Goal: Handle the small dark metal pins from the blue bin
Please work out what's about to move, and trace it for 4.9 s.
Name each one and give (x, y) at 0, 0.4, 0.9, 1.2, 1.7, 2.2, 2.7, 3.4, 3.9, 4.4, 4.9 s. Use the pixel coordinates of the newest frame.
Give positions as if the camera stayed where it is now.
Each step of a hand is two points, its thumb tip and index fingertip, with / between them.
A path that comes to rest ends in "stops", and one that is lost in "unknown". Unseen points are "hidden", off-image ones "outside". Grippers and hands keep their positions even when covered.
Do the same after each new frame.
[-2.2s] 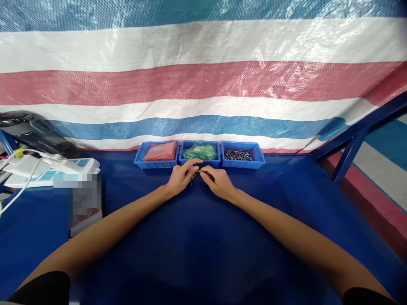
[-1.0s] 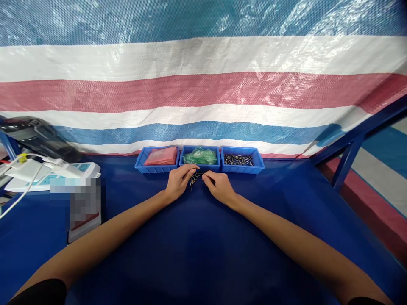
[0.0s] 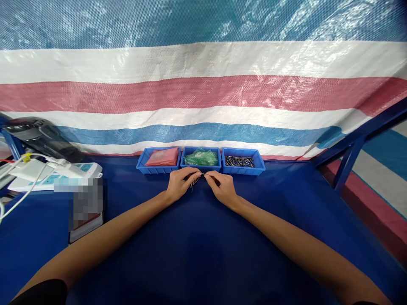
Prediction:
right hand: (207, 176)/(203, 178) (204, 178)/(206, 187) (205, 179)/(201, 177) (203, 180)/(199, 179) (206, 179)/(201, 179) (207, 178)/(201, 178) (203, 180)/(202, 185) (206, 175)/(206, 180) (204, 178)/(203, 182) stops

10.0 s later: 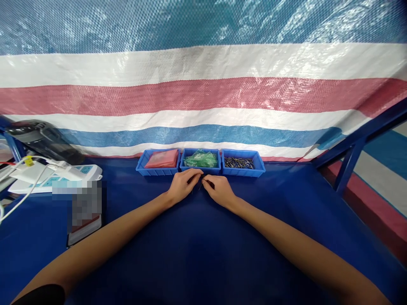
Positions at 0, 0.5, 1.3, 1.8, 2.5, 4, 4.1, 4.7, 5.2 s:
small dark metal pin: (201, 186) (201, 186) hidden hidden (198, 174) hidden (194, 182) (197, 177) (195, 177)
right hand: (203, 181)/(202, 185) (205, 180)/(202, 183) (202, 196)/(203, 191) (204, 193)/(203, 192) (205, 176)/(203, 176) (198, 193)/(194, 196) (204, 183)/(200, 185) (206, 178)/(204, 177) (204, 178)/(203, 186)

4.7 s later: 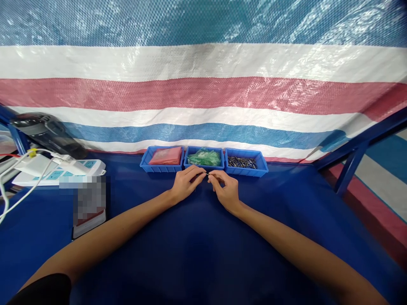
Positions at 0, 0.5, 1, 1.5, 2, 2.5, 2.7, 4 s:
left hand: (204, 175)/(206, 172) (199, 174)/(204, 172) (195, 172)/(200, 169) (197, 173)/(205, 170) (201, 173)/(204, 173) (203, 175)/(205, 175) (205, 176)/(204, 176) (202, 175)/(205, 175)
right hand: (211, 176)/(208, 175) (208, 176)/(206, 184) (209, 176)/(206, 183) (210, 176)/(205, 177) (211, 176)/(206, 173) (206, 179)/(205, 185) (210, 176)/(208, 185) (206, 178)/(206, 189)

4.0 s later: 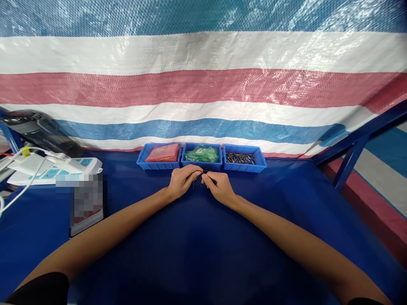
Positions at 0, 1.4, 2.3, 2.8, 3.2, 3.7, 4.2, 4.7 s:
left hand: (199, 172)/(203, 171) (194, 167)/(198, 164) (196, 167)/(200, 166) (196, 167)/(200, 165) (196, 168)/(201, 165) (203, 170)/(204, 168) (202, 171)/(199, 177) (202, 172)/(200, 173)
right hand: (203, 175)/(204, 186) (217, 160)/(213, 166) (210, 175)/(209, 173) (208, 171)/(205, 173) (209, 169)/(207, 170) (206, 171)/(204, 171) (206, 171)/(204, 175) (209, 169)/(212, 182)

